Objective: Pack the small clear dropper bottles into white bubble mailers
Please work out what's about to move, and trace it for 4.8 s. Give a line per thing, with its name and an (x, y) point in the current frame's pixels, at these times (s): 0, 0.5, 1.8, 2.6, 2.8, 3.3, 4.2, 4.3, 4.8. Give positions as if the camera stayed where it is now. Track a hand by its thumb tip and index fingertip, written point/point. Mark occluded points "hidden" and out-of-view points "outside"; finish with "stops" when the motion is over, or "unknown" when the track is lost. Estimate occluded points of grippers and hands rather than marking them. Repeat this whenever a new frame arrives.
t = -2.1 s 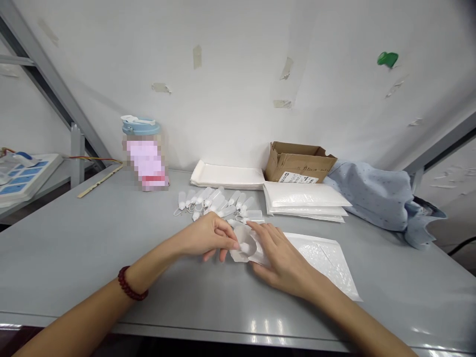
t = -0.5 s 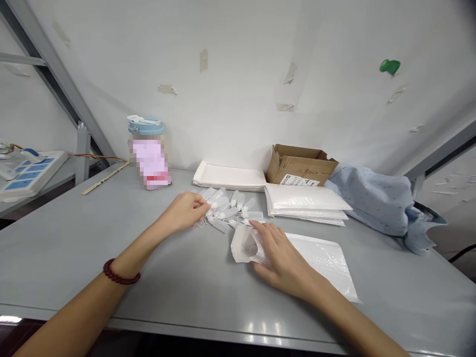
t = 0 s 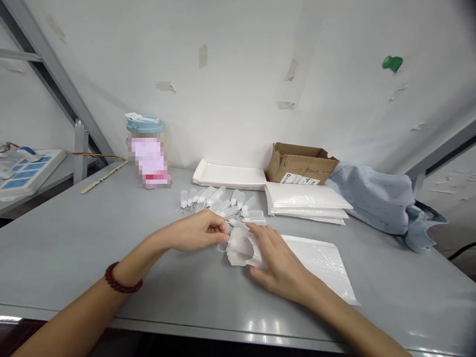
white bubble mailer: (299, 264) (305, 267) (382, 307) (304, 258) (299, 266) (301, 269) (297, 270) stops
small clear dropper bottle: (235, 239) (245, 233) (234, 219) (258, 238) (259, 247) hidden hidden hidden hidden
left hand: (229, 239)/(221, 248) (240, 229)/(235, 237) (219, 203)/(218, 198) (243, 231)/(248, 233) (251, 244)/(257, 249) (248, 260)/(244, 275) (258, 261)/(247, 269) (259, 265)/(247, 272) (252, 262)/(248, 270)
right hand: (257, 263)/(244, 225) (248, 259)/(251, 218) (373, 241)/(369, 261) (283, 219)/(286, 233) (272, 223)/(276, 236) (266, 228)/(268, 240) (262, 229)/(264, 242) stops

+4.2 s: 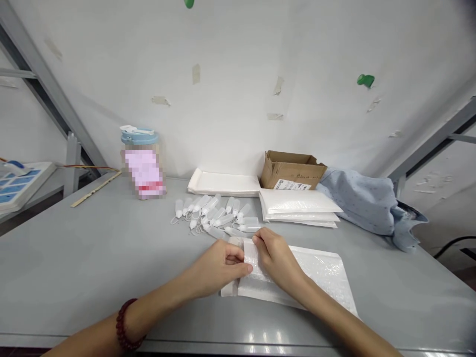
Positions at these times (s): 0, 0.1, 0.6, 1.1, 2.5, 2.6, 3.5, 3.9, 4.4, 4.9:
white bubble mailer: (292, 276) (291, 276) (290, 276) (290, 276) (278, 273) (276, 274) (281, 271) (282, 272) stops
left hand: (254, 269)/(243, 278) (254, 272)/(243, 280) (248, 270)/(244, 278) (256, 274)/(249, 277) (230, 249)/(217, 262) (216, 247)/(205, 258) (218, 279)/(212, 281) (231, 281)/(217, 291) (237, 277)/(233, 284) (225, 282)/(230, 267)
right hand: (257, 236)/(259, 249) (258, 236)/(259, 248) (257, 237)/(258, 249) (257, 237)/(258, 250) (245, 259)/(246, 259) (240, 267)/(243, 267) (248, 267)/(231, 257) (240, 262)/(231, 252) (245, 263)/(227, 249) (244, 261)/(232, 257)

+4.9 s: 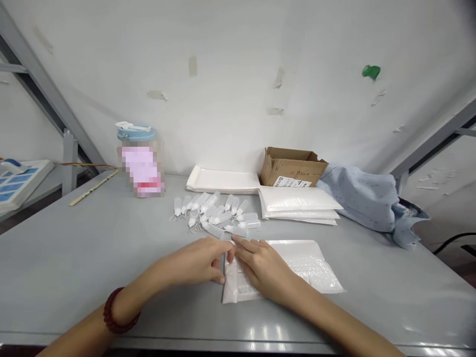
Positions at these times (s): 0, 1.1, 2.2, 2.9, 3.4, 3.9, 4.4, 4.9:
white bubble mailer: (283, 269) (285, 269) (307, 192) stops
white bubble mailer: (224, 179) (224, 179) (224, 179) (224, 179) (225, 179) (217, 198) (236, 236) (268, 262)
left hand: (223, 281)/(229, 266) (217, 266)/(227, 269) (268, 189)/(257, 203) (222, 189)/(218, 186) (217, 184)/(219, 188) (177, 201)/(180, 204) (203, 221)/(196, 225) (223, 253)/(228, 250)
right hand: (243, 260)/(231, 256) (254, 320)/(228, 254) (320, 197)/(334, 180) (284, 212)/(291, 192) (279, 217)/(292, 189) (257, 234)/(265, 209) (255, 253)/(248, 255) (231, 286)/(236, 233)

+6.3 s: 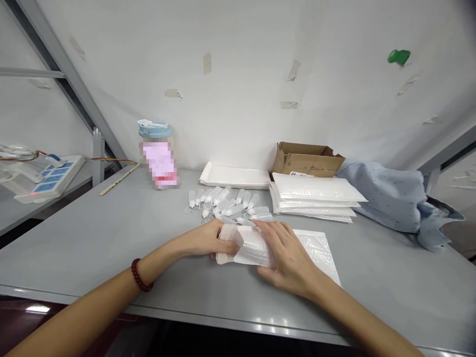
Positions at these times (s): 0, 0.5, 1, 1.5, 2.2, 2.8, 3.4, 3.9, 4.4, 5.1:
white bubble mailer: (281, 252) (279, 253) (281, 252) (282, 250) (285, 247) (282, 248) (284, 246) (286, 246) (287, 244) (288, 253)
small clear dropper bottle: (225, 219) (225, 219) (224, 219) (223, 219) (238, 220) hidden hidden hidden hidden hidden
small clear dropper bottle: hidden hidden hidden hidden hidden hidden (225, 217) (216, 194) (238, 212) hidden
left hand: (238, 250)/(237, 249) (236, 229)/(220, 240) (222, 218)/(223, 216) (219, 211)/(220, 217) (231, 220)/(230, 229) (224, 223)/(230, 221) (225, 226)/(227, 224) (220, 195)/(219, 187) (232, 211)/(234, 209) (239, 234)/(234, 251)
right hand: (264, 261)/(252, 224) (265, 260)/(251, 231) (266, 259)/(252, 231) (266, 257)/(253, 226) (265, 249)/(256, 221) (267, 251)/(255, 224) (267, 252)/(253, 224) (268, 250)/(259, 217) (269, 248)/(262, 217) (259, 255)/(248, 227)

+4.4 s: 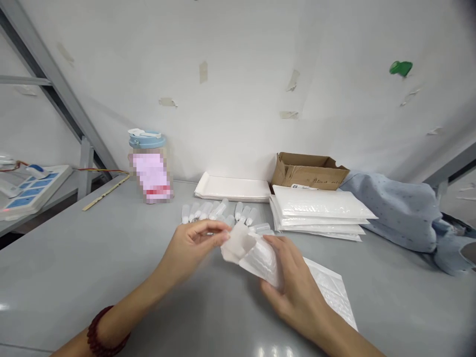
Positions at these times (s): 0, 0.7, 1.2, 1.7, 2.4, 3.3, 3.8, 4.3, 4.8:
white bubble mailer: (292, 274) (293, 285) (293, 286) (294, 284) (299, 287) (305, 283) (304, 277) (300, 282) (296, 285)
small clear dropper bottle: hidden hidden hidden hidden hidden (204, 221) (218, 239) (241, 261) (239, 269)
left hand: (227, 233)/(230, 229) (235, 262)/(229, 284) (234, 266)/(221, 285) (238, 272)/(229, 290) unknown
right hand: (270, 276)/(262, 239) (259, 285)/(246, 251) (255, 289)/(240, 254) (254, 281)/(242, 250) (257, 279)/(245, 248) (272, 277)/(256, 242) (271, 275)/(256, 242) (268, 279)/(252, 246) (261, 288)/(244, 256)

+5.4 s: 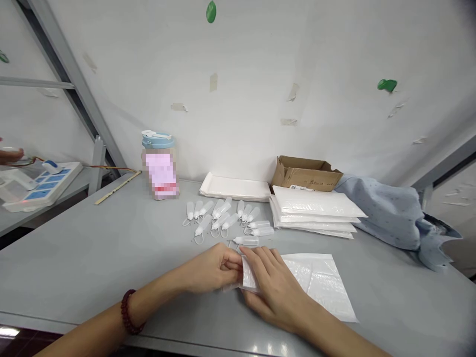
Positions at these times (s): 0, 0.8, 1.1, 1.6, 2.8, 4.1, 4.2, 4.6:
white bubble mailer: (293, 280) (291, 273) (294, 276) (296, 277) (298, 283) stops
left hand: (243, 279)/(244, 293) (231, 263)/(244, 270) (244, 262)/(255, 250) (251, 258)/(254, 258) (238, 251)/(228, 265) (274, 284)/(276, 283) (274, 279)/(276, 277) (262, 266)/(267, 271)
right hand: (252, 287)/(239, 252) (252, 278)/(248, 263) (254, 281)/(248, 265) (256, 282)/(246, 263) (255, 267)/(261, 276) (269, 247)/(270, 258) stops

